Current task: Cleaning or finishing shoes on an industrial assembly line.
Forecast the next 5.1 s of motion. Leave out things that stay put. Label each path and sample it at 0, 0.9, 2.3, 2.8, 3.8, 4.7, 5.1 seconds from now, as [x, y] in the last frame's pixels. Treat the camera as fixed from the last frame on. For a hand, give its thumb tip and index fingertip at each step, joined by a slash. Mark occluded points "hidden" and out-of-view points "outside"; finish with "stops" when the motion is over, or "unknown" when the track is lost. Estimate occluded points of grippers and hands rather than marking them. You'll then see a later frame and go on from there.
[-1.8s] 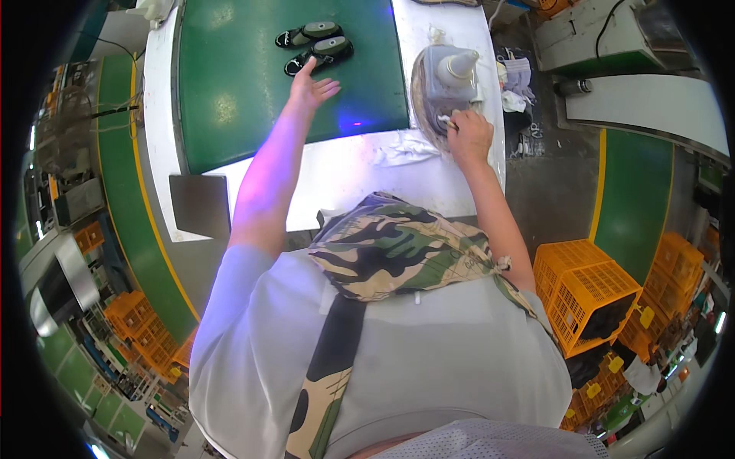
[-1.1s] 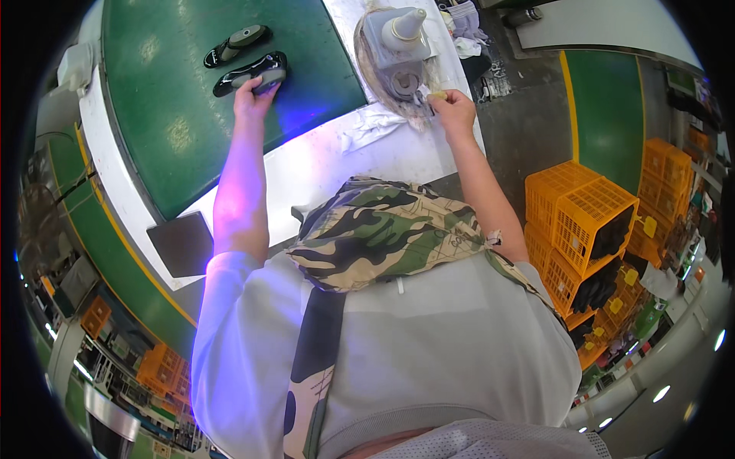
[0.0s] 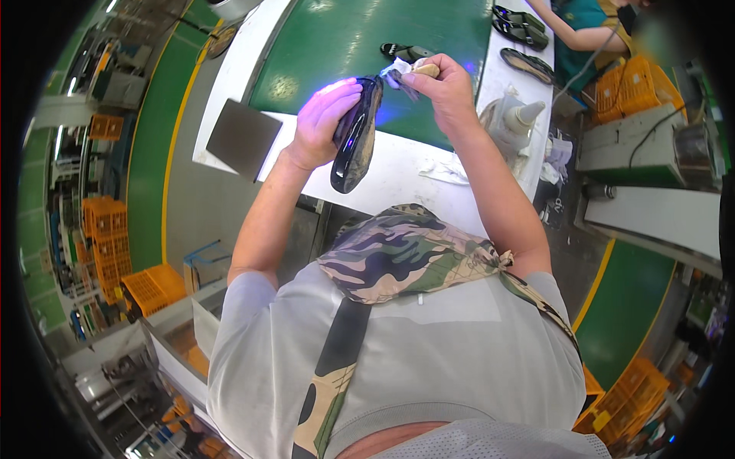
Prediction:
glossy black wedge shoe: [357, 133] [356, 117] [346, 150] [341, 167] [258, 237] [183, 409] hidden
small brush wrapped in white cloth: [408, 75] [382, 82] [370, 134] [379, 157] [306, 200] [287, 225] [332, 183]
left hand: [362, 117]/[359, 94] [348, 117]/[348, 88] [344, 153]/[350, 139] [336, 164]/[337, 156] [272, 237]/[257, 222] [166, 411]/[166, 411] [212, 449]/[210, 454]
right hand: [407, 76]/[419, 68] [384, 87]/[394, 76] [374, 136]/[382, 127] [385, 161]/[394, 150] [305, 199]/[309, 188] [283, 224]/[283, 214] [333, 176]/[336, 169]

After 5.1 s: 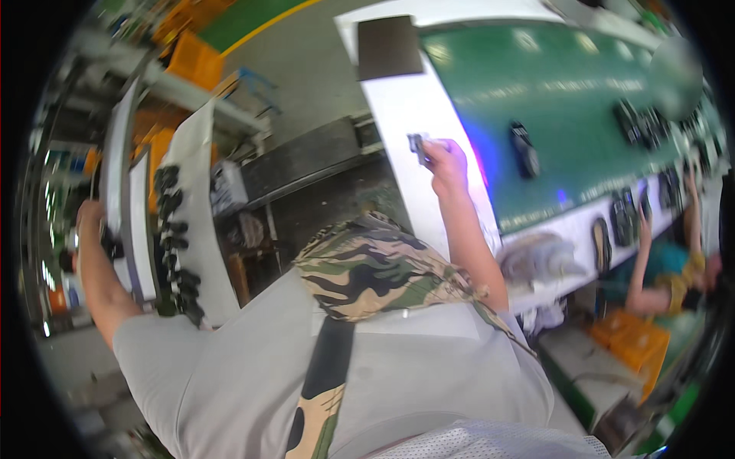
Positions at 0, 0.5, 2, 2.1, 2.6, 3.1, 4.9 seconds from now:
glossy black wedge shoe: [525, 150] [525, 150] [481, 122] [481, 123] [493, 139] [492, 152] [401, 130]
small brush wrapped in white cloth: [420, 147] [499, 210] [541, 140] [541, 138] [532, 152] [549, 155] [447, 148]
left hand: [100, 200]/[94, 201] [455, 99]/[440, 107] [492, 126]/[511, 110] [491, 127]/[512, 111] [496, 135]/[521, 123] [466, 161]/[498, 145] [389, 119]/[407, 113]
right hand: [427, 144]/[434, 143] [503, 211]/[508, 216] [541, 143]/[549, 151] [540, 140]/[548, 148] [531, 153]/[540, 157] [547, 158]/[556, 165] [449, 148]/[460, 149]

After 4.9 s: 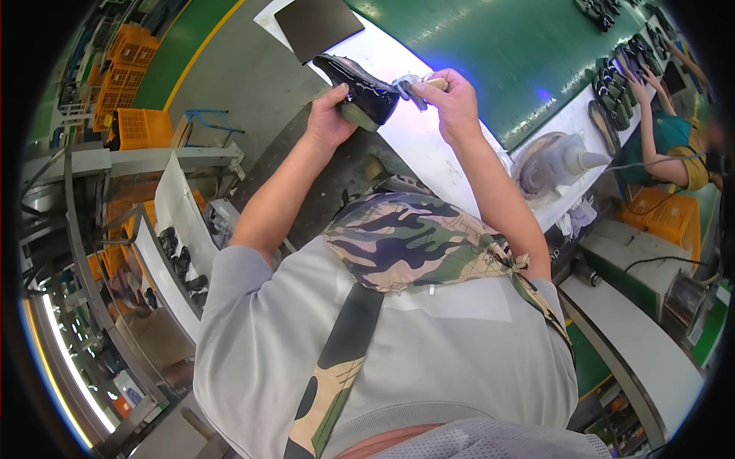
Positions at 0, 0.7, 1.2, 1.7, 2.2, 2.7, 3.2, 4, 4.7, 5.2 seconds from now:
glossy black wedge shoe: [361, 92] [248, 77] [46, 224] hidden hidden hidden hidden hidden hidden hidden
small brush wrapped in white cloth: [415, 87] [336, 69] [359, 86] [403, 92] [492, 145] [523, 205] [510, 174] [498, 163] [503, 164] [504, 165]
left hand: [344, 85]/[358, 73] [275, 88]/[237, 68] unknown
right hand: [417, 86]/[428, 83] [338, 61]/[343, 57] [357, 78]/[361, 74] [407, 89]/[413, 89] [498, 143]/[501, 148] [530, 206]/[531, 209] [517, 178]/[518, 182] [507, 169]/[509, 174] [511, 165]/[513, 173] [513, 169]/[515, 176]

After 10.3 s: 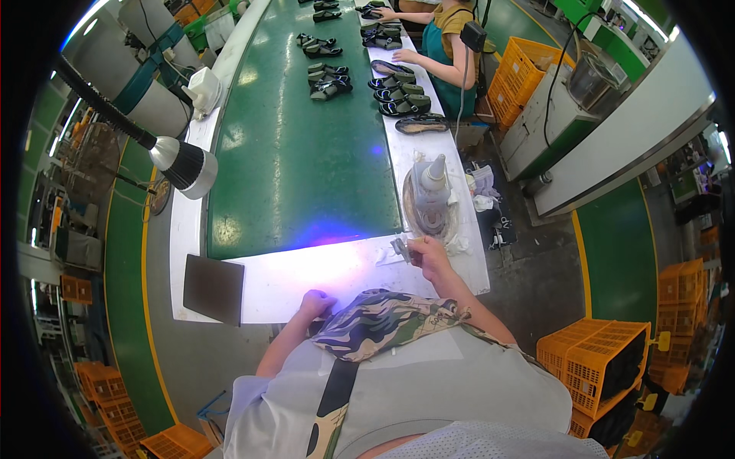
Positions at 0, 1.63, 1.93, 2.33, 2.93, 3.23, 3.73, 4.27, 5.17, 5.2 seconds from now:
small brush wrapped in white cloth: [403, 247] [403, 248] [403, 249] [403, 249] [405, 252] [415, 248] [446, 217] [431, 218] stops
right hand: [409, 241]/[415, 243] [409, 244]/[415, 244] [409, 243]/[415, 245] [409, 243]/[415, 245] [412, 246]/[417, 247] [422, 243]/[426, 243] [447, 220]/[451, 219] [436, 221]/[438, 219] stops

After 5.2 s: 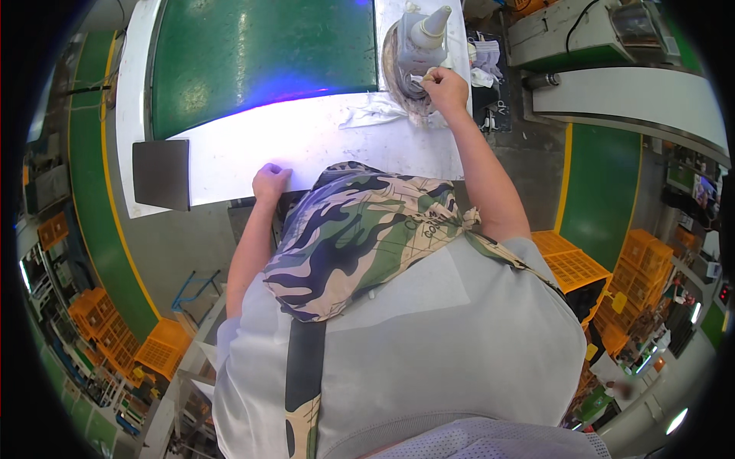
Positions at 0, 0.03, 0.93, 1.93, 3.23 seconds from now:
small brush wrapped in white cloth: [421, 78] [422, 78] [429, 83] [446, 90] [426, 97]
right hand: [425, 82]/[427, 80] [425, 82]/[427, 80] [430, 88]/[434, 89] [443, 94]/[452, 95] [429, 89]/[436, 91]

